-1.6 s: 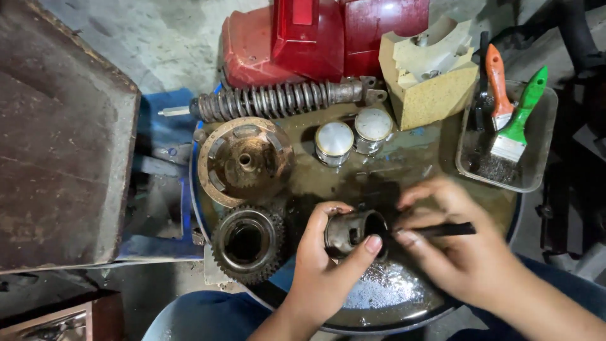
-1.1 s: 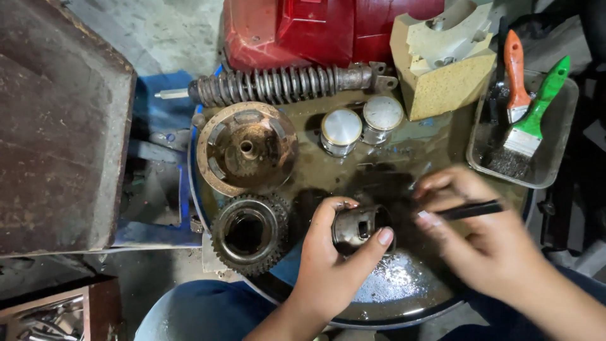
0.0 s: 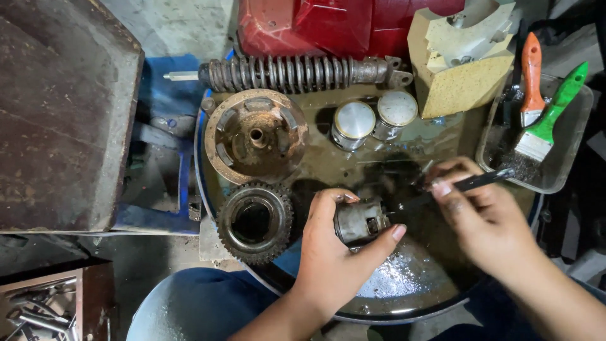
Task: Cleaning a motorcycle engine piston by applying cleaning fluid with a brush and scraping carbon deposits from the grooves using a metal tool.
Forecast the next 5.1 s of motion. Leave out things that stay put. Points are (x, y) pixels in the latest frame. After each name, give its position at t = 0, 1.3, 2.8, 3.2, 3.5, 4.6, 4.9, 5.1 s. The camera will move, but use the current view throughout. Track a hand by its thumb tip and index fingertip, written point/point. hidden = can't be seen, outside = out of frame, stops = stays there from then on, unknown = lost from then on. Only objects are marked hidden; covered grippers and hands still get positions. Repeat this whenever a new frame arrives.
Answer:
dirty metal piston: (361, 222) (359, 224) (365, 223) (367, 223) (370, 224) (376, 232) stops
black-handled cleaning brush: (453, 188) (433, 213) (442, 211) (454, 209) (439, 219) (444, 218) (445, 220) (474, 210)
left hand: (396, 230)/(358, 205) (395, 231)/(361, 214) (393, 229)/(363, 210) (395, 235)/(364, 209) (371, 219)/(360, 212) (360, 211)/(369, 219) stops
right hand: (436, 192)/(430, 202) (414, 215)/(413, 218) (425, 210)/(424, 220) (436, 208)/(434, 214) (425, 217)/(421, 219) (430, 219)/(422, 224) (430, 219)/(421, 222) (456, 209)/(447, 214)

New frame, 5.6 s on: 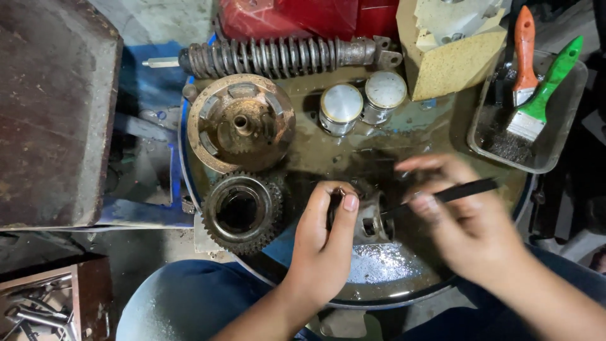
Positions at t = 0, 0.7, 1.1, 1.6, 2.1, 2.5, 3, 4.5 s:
dirty metal piston: (365, 217) (363, 219) (361, 219) (359, 219) (361, 219) (360, 219) (356, 218) (351, 212)
black-handled cleaning brush: (436, 198) (457, 179) (446, 185) (435, 190) (467, 174) (463, 181) (454, 184) (455, 175)
left hand: (350, 199)/(355, 204) (401, 238)/(354, 201) (398, 237)/(352, 202) (397, 236)/(352, 202) (397, 236)/(352, 202) (398, 236)/(350, 204) (394, 233)/(347, 201) (387, 225)/(341, 194)
right hand: (422, 197)/(413, 206) (434, 182)/(424, 195) (424, 188)/(406, 183) (422, 190)/(410, 197) (451, 173)/(440, 195) (450, 178)/(445, 196) (432, 186)/(425, 202) (451, 172)/(446, 186)

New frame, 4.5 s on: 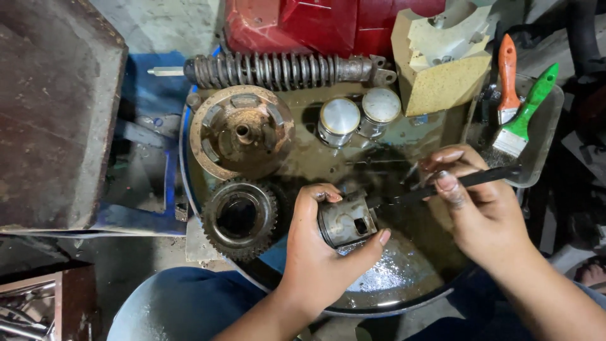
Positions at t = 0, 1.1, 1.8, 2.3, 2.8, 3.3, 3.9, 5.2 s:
black-handled cleaning brush: (445, 187) (423, 198) (418, 202) (419, 200) (440, 189) (440, 185) (416, 206) (417, 206)
right hand: (442, 184)/(437, 196) (411, 195)/(402, 222) (409, 194)/(399, 223) (411, 196)/(401, 219) (429, 182)/(415, 194) (431, 177)/(417, 191) (410, 199)/(397, 215) (409, 199)/(396, 214)

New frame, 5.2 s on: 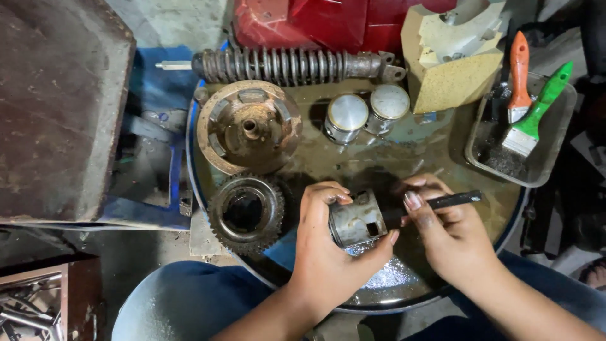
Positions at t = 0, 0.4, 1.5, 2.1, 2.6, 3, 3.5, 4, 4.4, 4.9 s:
dirty metal piston: (357, 220) (357, 218) (358, 219) (361, 220) (358, 219) (350, 212) (366, 223) (380, 244) (369, 224) (366, 218)
black-handled cleaning brush: (426, 205) (434, 203) (453, 191) (441, 200) (429, 204) (479, 176) (522, 161) (544, 170) (515, 196) (477, 208)
left hand: (390, 232)/(346, 206) (391, 232)/(345, 205) (393, 235)/(347, 205) (395, 236)/(351, 207) (392, 234)/(347, 205) (382, 222)/(340, 192) (385, 244)/(357, 206) (408, 275)/(376, 224) (398, 249)/(358, 209) (393, 237)/(357, 202)
right hand: (418, 198)/(404, 212) (421, 196)/(409, 209) (442, 180)/(429, 209) (426, 196)/(415, 212) (419, 197)/(406, 218) (488, 151)/(460, 192) (572, 141)/(526, 136) (582, 155)/(545, 147) (522, 182)/(500, 202) (476, 201)/(454, 224)

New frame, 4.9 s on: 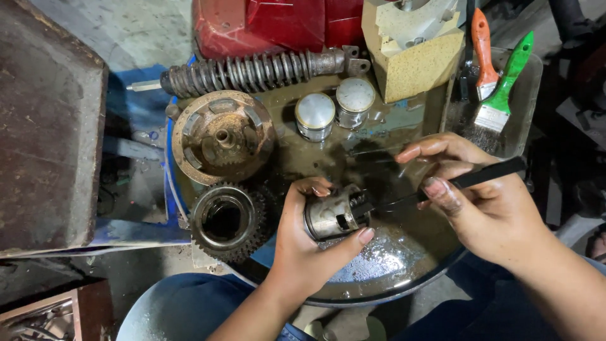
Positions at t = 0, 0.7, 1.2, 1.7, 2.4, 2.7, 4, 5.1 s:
dirty metal piston: (336, 213) (355, 214) (353, 207) (353, 217) (345, 208) stops
black-handled cleaning brush: (437, 190) (420, 188) (465, 200) (491, 201) (411, 200) (419, 192) (428, 164) (421, 166)
left hand: (363, 229)/(326, 198) (371, 235)/(350, 191) (361, 231)/(345, 184) (355, 227)/(344, 197) (346, 220)/(340, 189) stops
right hand: (432, 184)/(421, 209) (408, 185)/(403, 207) (459, 202)/(451, 208) (504, 194)/(472, 205) (401, 194)/(389, 216) (399, 190)/(392, 209) (410, 163)/(396, 180) (410, 158)/(401, 186)

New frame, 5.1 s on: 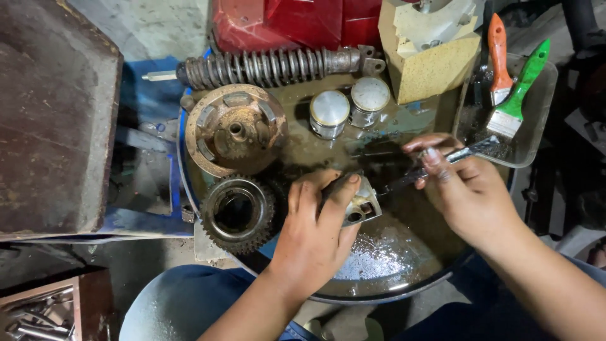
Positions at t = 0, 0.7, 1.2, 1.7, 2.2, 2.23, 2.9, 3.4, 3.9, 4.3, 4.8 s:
black-handled cleaning brush: (436, 166) (421, 170) (433, 165) (428, 168) (415, 176) (420, 173) (428, 168) (415, 176) (423, 168) (424, 169) (437, 161)
right hand: (425, 157)/(414, 185) (410, 164)/(393, 173) (428, 153)/(416, 185) (418, 161)/(398, 174) (406, 170)/(395, 198) (406, 170)/(395, 199) (416, 161)/(401, 175) (406, 171)/(395, 189) (416, 156)/(403, 183) (415, 161)/(397, 173) (424, 155)/(409, 181)

